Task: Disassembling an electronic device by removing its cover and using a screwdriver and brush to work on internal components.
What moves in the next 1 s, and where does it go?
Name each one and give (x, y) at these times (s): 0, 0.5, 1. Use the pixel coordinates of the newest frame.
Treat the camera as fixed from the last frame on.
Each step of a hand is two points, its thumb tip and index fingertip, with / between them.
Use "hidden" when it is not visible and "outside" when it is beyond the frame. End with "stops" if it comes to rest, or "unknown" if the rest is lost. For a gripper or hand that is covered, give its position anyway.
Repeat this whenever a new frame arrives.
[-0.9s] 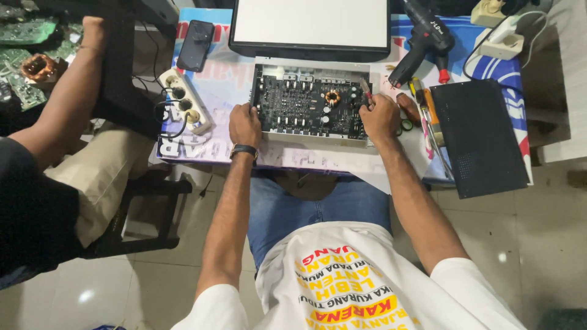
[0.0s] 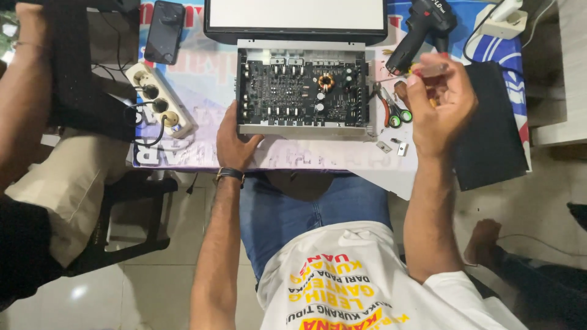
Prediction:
thin screwdriver: (415, 73) (371, 72) hidden
right hand: (414, 75)/(421, 61) (382, 75)/(379, 70) (411, 27)/(414, 21)

